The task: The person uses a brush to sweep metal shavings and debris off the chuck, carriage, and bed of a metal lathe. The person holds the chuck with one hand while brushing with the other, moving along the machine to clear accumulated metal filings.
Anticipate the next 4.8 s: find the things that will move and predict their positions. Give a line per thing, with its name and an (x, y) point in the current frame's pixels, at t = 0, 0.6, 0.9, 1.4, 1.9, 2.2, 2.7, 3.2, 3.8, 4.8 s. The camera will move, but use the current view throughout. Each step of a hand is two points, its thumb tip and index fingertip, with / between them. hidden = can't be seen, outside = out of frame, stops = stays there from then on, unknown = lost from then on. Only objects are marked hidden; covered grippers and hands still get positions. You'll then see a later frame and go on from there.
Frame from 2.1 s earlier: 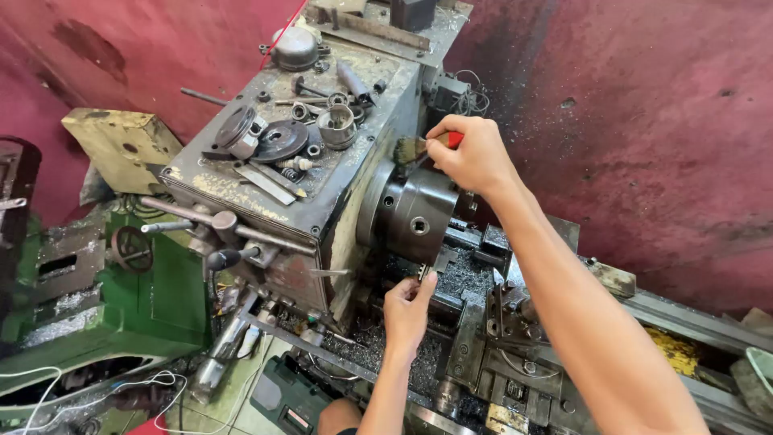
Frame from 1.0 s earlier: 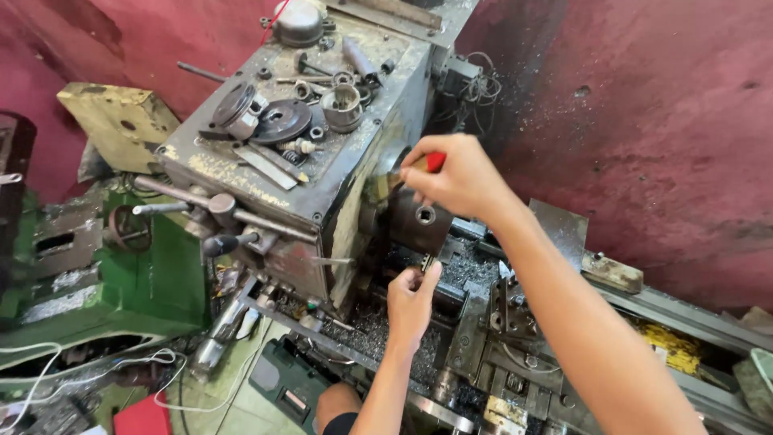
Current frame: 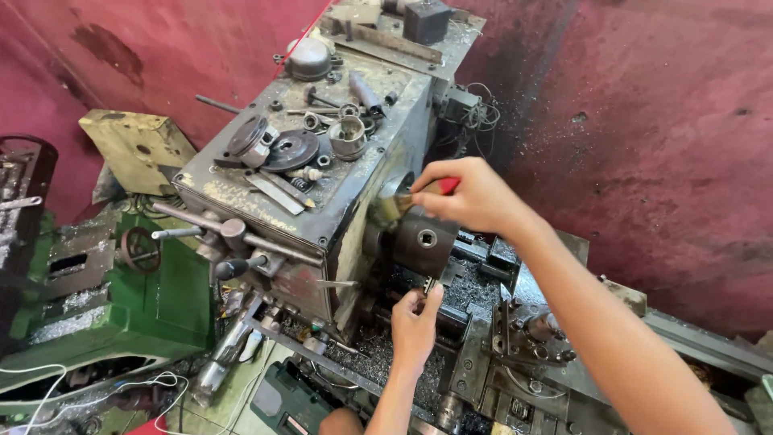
small paintbrush with red-tipped wooden handle: (414, 198) (471, 157) (456, 144) (420, 165) (423, 175) (445, 147) (406, 175) (384, 237) (449, 149) (414, 200)
left hand: (438, 287)/(439, 307) (487, 278)/(447, 226) (495, 239)/(478, 186) (486, 226)/(475, 189) (483, 225)/(474, 196) (485, 225)/(480, 184) (475, 233)/(471, 220) (482, 231)/(479, 188) (480, 224)/(480, 189) (472, 233)/(468, 209)
right hand: (417, 200)/(415, 199) (473, 160)/(469, 150) (459, 145)/(451, 133) (427, 161)/(418, 152) (426, 183)/(419, 173) (449, 146)/(443, 140) (390, 184)/(404, 182) (373, 241)/(380, 240) (444, 150)/(445, 150) (413, 197)/(415, 193)

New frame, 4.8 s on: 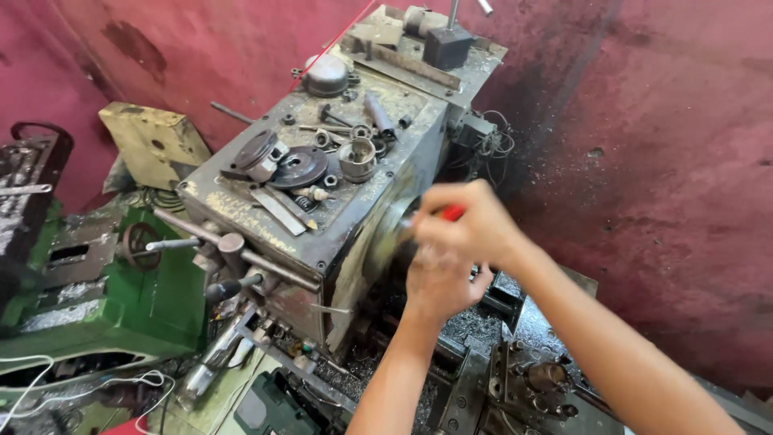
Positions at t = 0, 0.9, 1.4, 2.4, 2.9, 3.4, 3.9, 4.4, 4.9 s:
small paintbrush with red-tipped wooden handle: (415, 230) (456, 178) (444, 201) (451, 187) (500, 181) (534, 232) (535, 265) (540, 267) (510, 252)
left hand: (473, 265)/(471, 240) (479, 256)/(485, 220) (481, 258)/(481, 231) (479, 255)/(483, 227) (481, 259)/(487, 218) (479, 261)/(477, 219) (478, 252)/(477, 220) (480, 252)/(476, 221) (487, 254)/(476, 222)
right hand: (414, 226)/(417, 222) (455, 182)/(455, 176) (445, 206)/(442, 197) (450, 186)/(451, 181) (505, 176)/(504, 173) (541, 225)/(542, 233) (543, 259)/(542, 263) (545, 264)/(545, 268) (510, 255)/(511, 244)

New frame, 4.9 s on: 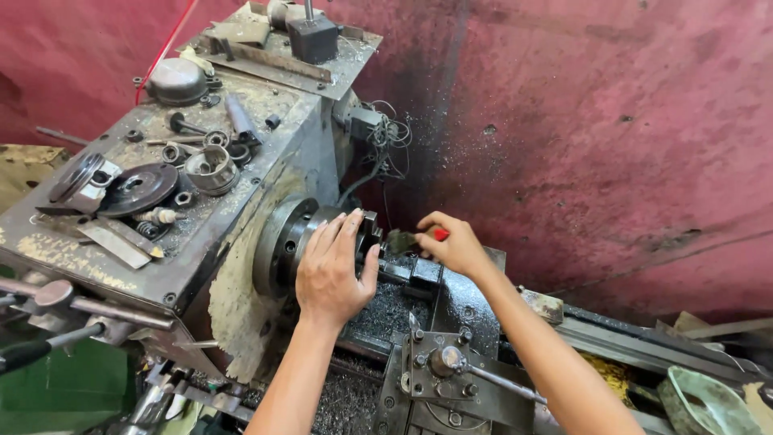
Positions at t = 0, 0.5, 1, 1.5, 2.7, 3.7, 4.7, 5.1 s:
small paintbrush with red-tipped wooden handle: (417, 238) (388, 232) (417, 244) (404, 251) (395, 245) (409, 239) (439, 233) (439, 246)
right hand: (417, 241)/(416, 230) (379, 235)/(375, 231) (405, 244)/(412, 243) (400, 253)/(398, 249) (385, 249)/(383, 247) (408, 240)/(409, 238) (439, 234)/(437, 232) (439, 248)/(439, 245)

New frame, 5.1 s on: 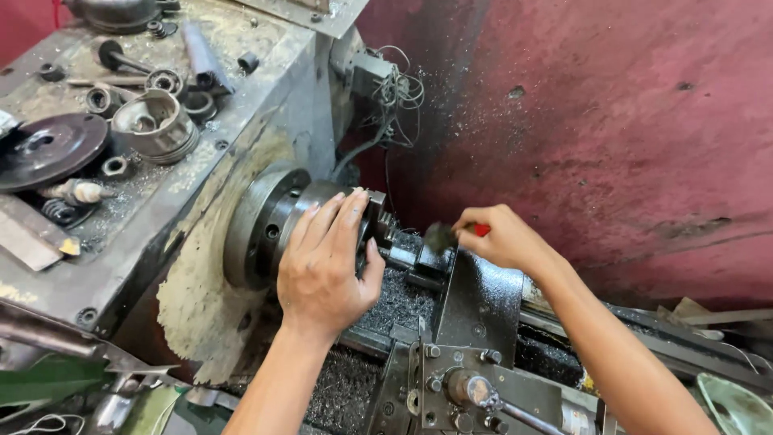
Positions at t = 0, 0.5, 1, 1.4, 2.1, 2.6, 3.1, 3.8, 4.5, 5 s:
small paintbrush with red-tipped wooden handle: (455, 234) (460, 222) (465, 215) (497, 258) (524, 238) (516, 214) (538, 224) (546, 244) (522, 288) (534, 309)
left hand: (367, 239)/(363, 193) (368, 241)/(366, 194) (366, 242)/(363, 193) (368, 243)/(364, 193) (367, 247)/(364, 197) (366, 246)/(363, 199) (365, 250)/(364, 201) (361, 247)/(363, 199) (365, 247)/(364, 200) (396, 255)/(354, 188)
right hand: (456, 237)/(455, 233) (452, 215)/(466, 220) (460, 205)/(472, 212) (503, 251)/(498, 248) (527, 239)/(522, 232) (513, 218)/(512, 207) (535, 226)/(535, 218) (550, 245)/(546, 236) (528, 286)/(522, 275) (532, 318)/(532, 304)

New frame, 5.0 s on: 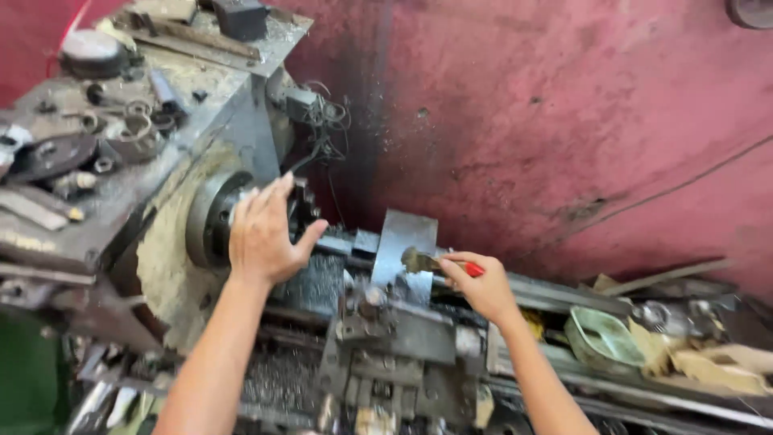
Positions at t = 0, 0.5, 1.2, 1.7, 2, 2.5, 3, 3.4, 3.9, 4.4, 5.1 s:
small paintbrush with red-tipped wooden handle: (441, 265) (455, 272) (463, 366) (410, 414) (456, 433) outside outside (469, 431) (449, 425) (418, 433) (443, 430)
left hand: (323, 222)/(288, 177) (452, 310)/(414, 320) (434, 288)/(389, 309) stops
right hand: (440, 271)/(439, 262) (456, 271)/(454, 265) (473, 365)/(460, 368) (407, 423)/(404, 403) outside/(456, 420) outside outside outside/(463, 427) outside/(445, 420) outside/(419, 422) outside/(435, 423)

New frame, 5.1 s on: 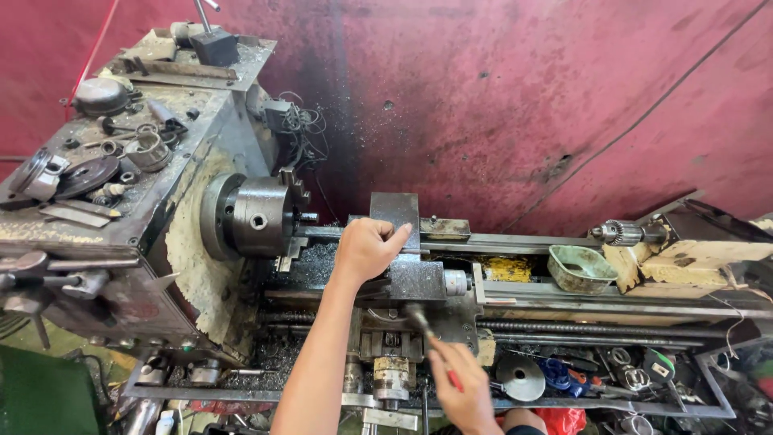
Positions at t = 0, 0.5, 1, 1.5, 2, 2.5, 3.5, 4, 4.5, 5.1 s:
small paintbrush with red-tipped wooden handle: (435, 344) (421, 346) (418, 351) (453, 347) (450, 337) (382, 336) (429, 343) (440, 341) (437, 335) (459, 345)
right hand: (429, 361)/(427, 340) (418, 364)/(418, 343) (412, 365)/(412, 344) (453, 360)/(452, 345) (456, 339)/(458, 330) (380, 342)/(377, 338) (427, 352)/(424, 346) (437, 354)/(437, 337) (434, 350)/(432, 334) (455, 358)/(458, 343)

